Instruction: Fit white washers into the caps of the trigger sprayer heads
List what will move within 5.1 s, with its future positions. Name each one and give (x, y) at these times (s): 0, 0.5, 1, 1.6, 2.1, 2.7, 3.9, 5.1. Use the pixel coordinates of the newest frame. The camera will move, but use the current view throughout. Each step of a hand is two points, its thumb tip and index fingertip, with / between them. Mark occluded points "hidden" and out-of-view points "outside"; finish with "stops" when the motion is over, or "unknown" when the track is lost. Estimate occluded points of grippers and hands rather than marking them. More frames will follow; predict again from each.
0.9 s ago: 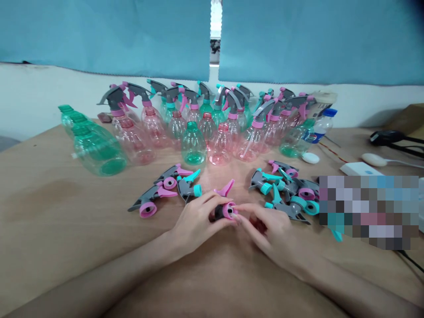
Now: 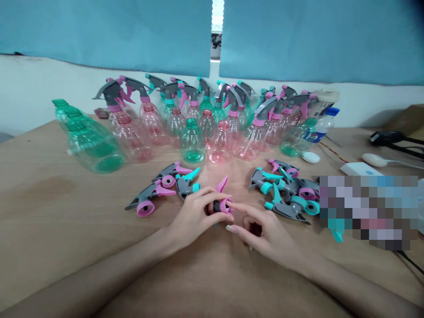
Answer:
pink and grey trigger sprayer head: (219, 203) (221, 206) (221, 204) (223, 207) (226, 210) (227, 212) (223, 205) (222, 205)
white ring washer: (228, 205) (228, 210) (227, 208) (228, 212) (231, 216) hidden (233, 210) (237, 207)
left hand: (232, 216)/(232, 202) (229, 216)/(232, 207) (230, 214)/(232, 204) (230, 218)/(234, 206) (232, 220)/(234, 210) (232, 222)/(231, 216) (231, 215)/(233, 204) (234, 220)/(233, 205)
right hand: (231, 229)/(225, 209) (233, 225)/(226, 211) (232, 226)/(225, 208) (233, 226)/(230, 209) (235, 232)/(233, 220) (233, 233)/(230, 224) (232, 221)/(243, 224) (241, 207)/(239, 215)

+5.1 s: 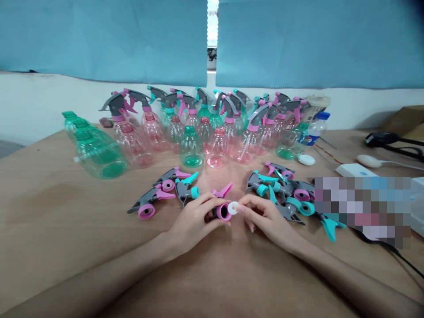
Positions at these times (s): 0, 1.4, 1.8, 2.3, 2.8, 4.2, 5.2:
pink and grey trigger sprayer head: (219, 207) (221, 210) (220, 211) (220, 210) (220, 210) (221, 208) (264, 187)
white ring washer: (233, 208) (227, 215) (227, 215) (227, 215) (227, 214) (226, 215) hidden
left hand: (230, 221)/(229, 206) (231, 223)/(231, 209) (232, 223)/(232, 208) (231, 222)/(231, 208) (231, 222)/(232, 208) (228, 220)/(232, 205) (278, 209)/(279, 185)
right hand: (236, 208)/(235, 217) (236, 219)/(233, 220) (234, 219)/(231, 218) (234, 220)/(229, 218) (232, 219)/(231, 221) (227, 229)/(224, 217) (240, 239)/(235, 233)

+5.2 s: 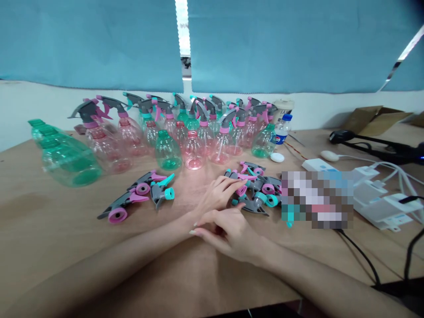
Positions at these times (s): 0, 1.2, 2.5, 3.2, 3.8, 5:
pink and grey trigger sprayer head: (238, 186) (215, 190) stops
pink and grey trigger sprayer head: (121, 203) hidden (196, 202) (196, 204) (194, 203) (198, 211)
white ring washer: (117, 216) hidden (199, 206) (199, 206) (196, 204) (201, 212)
right hand: (196, 234)/(197, 229) (197, 222)/(204, 227) (202, 216)/(202, 216) (200, 219)/(200, 206) (201, 221)/(198, 207) (202, 227)/(200, 216)

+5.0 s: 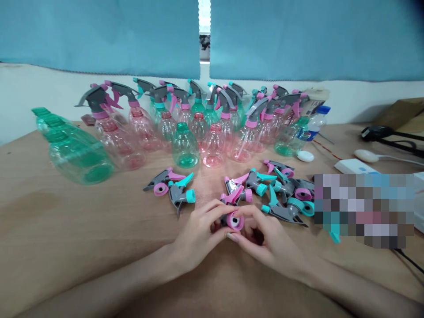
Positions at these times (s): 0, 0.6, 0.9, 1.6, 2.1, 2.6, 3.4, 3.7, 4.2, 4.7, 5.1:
white ring washer: (235, 221) (236, 221) hidden hidden hidden (257, 213) (254, 209) (246, 216) (241, 224) stops
left hand: (231, 229)/(241, 215) (232, 227)/(242, 214) (233, 227)/(241, 215) (238, 230)/(245, 218) (239, 231)/(244, 219) (238, 231)/(242, 214) (236, 226)/(240, 209) (236, 228)/(240, 210) (241, 234)/(242, 216) stops
right hand: (235, 237)/(232, 223) (235, 235)/(235, 231) (235, 235)/(239, 238) (236, 230)/(239, 239) (238, 225)/(243, 237) (244, 215)/(247, 220) (256, 209)/(238, 213) (245, 218)/(240, 214) (244, 221)/(245, 228) (248, 217)/(249, 214) (246, 228)/(240, 215)

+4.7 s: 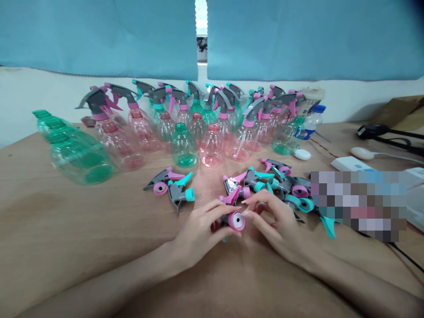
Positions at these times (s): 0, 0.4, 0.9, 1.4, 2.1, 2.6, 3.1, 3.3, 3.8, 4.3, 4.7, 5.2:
pink and grey trigger sprayer head: (229, 216) (228, 216) (228, 216) (227, 218) (228, 216) (223, 207) (227, 211) (225, 211) (233, 215) (288, 192) (260, 196) (266, 196)
teal and grey trigger sprayer head: (178, 192) (178, 192) (178, 192) (178, 192) (178, 192) (178, 192) (178, 192) (178, 192) (178, 192) (178, 192) (177, 194) (184, 198)
white ring washer: (237, 220) (236, 220) (236, 219) (236, 220) (236, 219) (229, 211) (233, 216) (232, 215) (239, 216) hidden hidden hidden
left hand: (240, 232)/(241, 213) (238, 232)/(242, 215) (238, 231)/(241, 214) (238, 230)/(241, 215) (239, 232)/(239, 215) (226, 219)/(233, 206) (235, 224)/(237, 210) (231, 223)/(236, 208) (229, 226)/(237, 205) (216, 210)/(224, 205) (193, 201)/(191, 184) (200, 204)/(198, 195)
right hand: (245, 213)/(246, 210) (243, 225)/(238, 212) (243, 226)/(236, 209) (241, 227)/(237, 208) (248, 225)/(241, 209) (243, 232)/(239, 204) (241, 226)/(240, 208) (237, 226)/(242, 209) (239, 225)/(237, 209) (276, 185)/(269, 176) (253, 195)/(249, 185) (244, 217)/(240, 214)

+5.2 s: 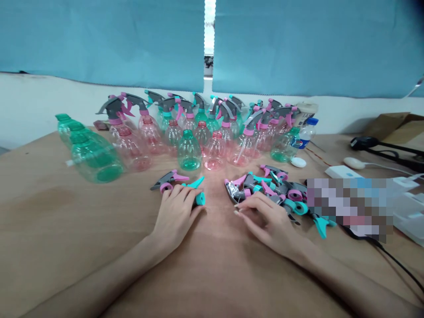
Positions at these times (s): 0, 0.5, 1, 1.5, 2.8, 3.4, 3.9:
teal and grey trigger sprayer head: (189, 196) (206, 206) (207, 206) (211, 209) (209, 214) stops
white ring washer: hidden (211, 211) (213, 209) (217, 213) (218, 217) stops
left hand: (203, 204)/(202, 195) (214, 216)/(215, 203) (213, 216)/(217, 203) (215, 219)/(220, 209) (221, 226)/(222, 212) (217, 223)/(219, 206) (221, 226)/(223, 209)
right hand: (244, 214)/(239, 212) (236, 224)/(232, 228) (244, 208)/(240, 209) (236, 219)/(233, 214) (222, 238)/(218, 218) (220, 233)/(215, 218) (221, 235)/(217, 218)

